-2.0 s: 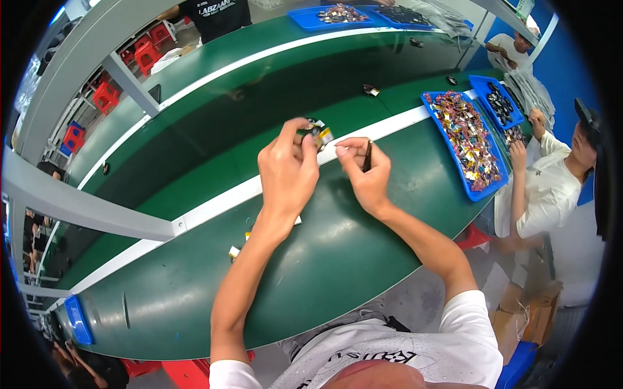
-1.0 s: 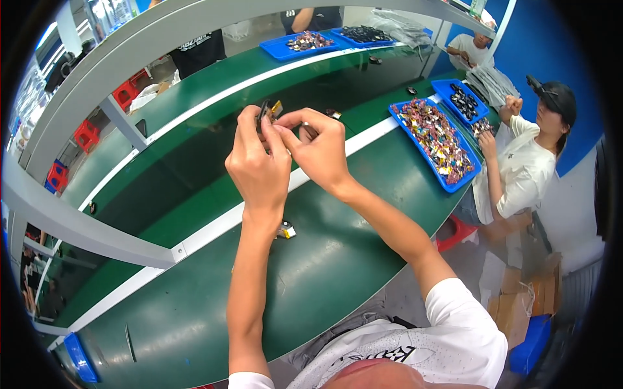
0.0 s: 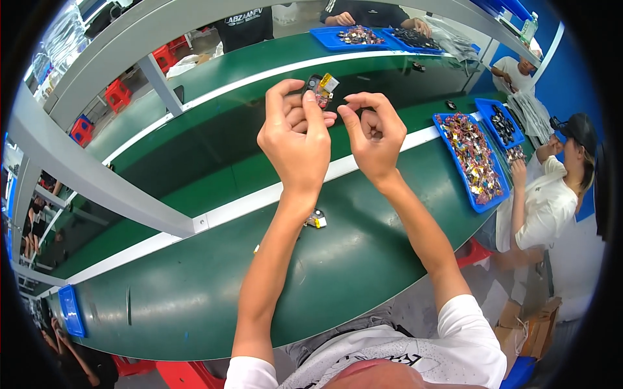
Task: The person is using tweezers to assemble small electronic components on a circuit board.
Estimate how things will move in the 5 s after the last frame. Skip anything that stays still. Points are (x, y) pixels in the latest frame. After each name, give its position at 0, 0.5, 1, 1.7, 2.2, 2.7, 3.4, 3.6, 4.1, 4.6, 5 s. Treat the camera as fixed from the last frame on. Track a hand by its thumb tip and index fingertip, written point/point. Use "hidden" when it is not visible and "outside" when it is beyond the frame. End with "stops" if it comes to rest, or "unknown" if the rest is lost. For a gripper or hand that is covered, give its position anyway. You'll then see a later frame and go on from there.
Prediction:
black tweezers: (374, 131) (371, 137) (376, 119) (378, 115) (381, 115) (359, 154) (374, 118) (376, 120) (384, 121) (379, 123) (373, 149)
black circuit module with yellow battery: (320, 90) (328, 93) (336, 94) (331, 93) (334, 94) (317, 92) (324, 91) (330, 94) (332, 93) (331, 94) (339, 97)
left hand: (312, 93)/(305, 86) (322, 100)/(316, 87) (327, 99)/(328, 90) (327, 98)/(326, 86) (332, 98)/(328, 84) (308, 93)/(298, 84) (317, 93)/(306, 80) (327, 98)/(319, 80) (326, 96)/(322, 86) (328, 96)/(324, 89) (326, 95)/(327, 93)
right hand: (342, 108)/(351, 101) (342, 106)/(348, 104) (344, 107)/(340, 124) (340, 108)/(336, 110) (343, 109)/(339, 112) (346, 117)/(340, 102) (336, 107)/(334, 110) (339, 108)/(337, 114) (347, 104)/(347, 110) (346, 106)/(349, 110) (351, 109)/(359, 108)

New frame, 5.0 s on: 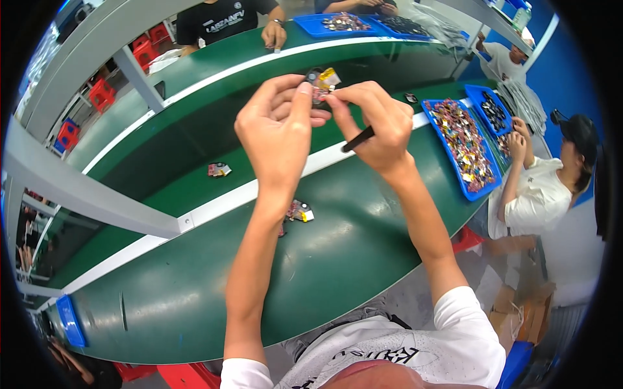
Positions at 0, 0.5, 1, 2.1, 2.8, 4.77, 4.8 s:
black tweezers: (358, 139) (380, 118) (371, 126) (372, 133) (368, 145) (354, 147) (352, 147)
black circuit module with yellow battery: (321, 86) (317, 81) (316, 86) (316, 207) (315, 242) stops
black circuit module with yellow battery: (218, 169) (218, 169) (218, 169) (218, 169) (186, 191) (255, 230) (255, 230)
black circuit module with yellow battery: hidden hidden hidden (255, 142) (255, 142) (224, 153) (222, 154)
left hand: (307, 84)/(308, 82) (310, 83)/(305, 76) (308, 87)/(305, 79) (306, 195)/(307, 194) (174, 173)/(168, 171) (213, 147)/(213, 143) (211, 148)/(212, 144)
right hand: (334, 98)/(342, 96) (338, 94)/(345, 89) (335, 99)/(342, 93) (346, 131)/(346, 132) (352, 140)/(350, 141) (343, 143)/(340, 154) (342, 142)/(338, 154)

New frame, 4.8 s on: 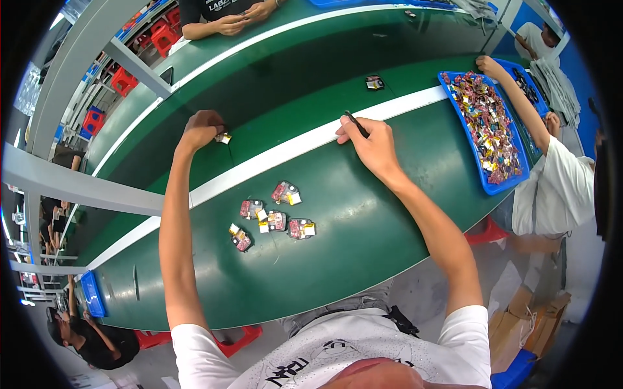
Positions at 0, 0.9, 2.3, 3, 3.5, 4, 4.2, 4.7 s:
black tweezers: (356, 125) (344, 140) (333, 165) (339, 162) stops
black circuit module with yellow battery: (222, 135) (280, 170) (284, 178) (285, 176) (291, 179) (290, 184) (291, 185) (287, 181)
left hand: (219, 127)/(220, 123) (285, 167)/(286, 161) (296, 178)/(290, 165) (293, 176)/(289, 165) (294, 172)/(302, 167) (293, 174)/(305, 168) (295, 176)/(306, 170) (292, 173)/(300, 167)
right hand: (343, 121)/(342, 133) (337, 147)/(335, 139) (324, 172)/(328, 165) (322, 175)/(328, 165) (324, 177)/(328, 168) (324, 181)/(328, 173) (323, 182)/(327, 175) (325, 179)/(330, 169)

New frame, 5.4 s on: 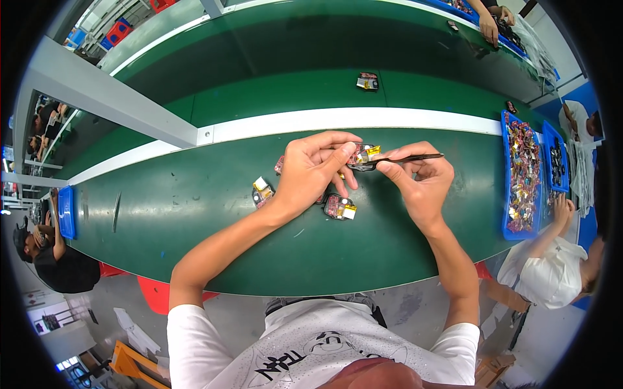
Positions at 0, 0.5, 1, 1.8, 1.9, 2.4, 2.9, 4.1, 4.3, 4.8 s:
black tweezers: (404, 159) (406, 158) (405, 160) (407, 163) (407, 162) (409, 162) (409, 170) (408, 170) (407, 171) (411, 174)
black circuit module with yellow battery: (362, 157) (364, 159) (363, 164) (363, 172) (364, 173) (357, 147) (360, 149) (363, 153) stops
left hand: (352, 145)/(360, 142) (353, 147)/(361, 143) (353, 152)/(362, 150) (357, 159)/(364, 155) (359, 161)/(366, 159) (346, 139)/(352, 135) (349, 146)/(353, 139) (351, 147)/(358, 142) (351, 149)/(358, 144) (362, 161)/(364, 142)
right hand: (381, 163)/(390, 157) (383, 163)/(392, 154) (382, 167)/(392, 159) (381, 171)/(390, 165) (381, 172)/(389, 166) (391, 166)/(406, 156) (384, 171)/(399, 162) (384, 171)/(397, 163) (383, 171)/(396, 165) (384, 173)/(397, 170)

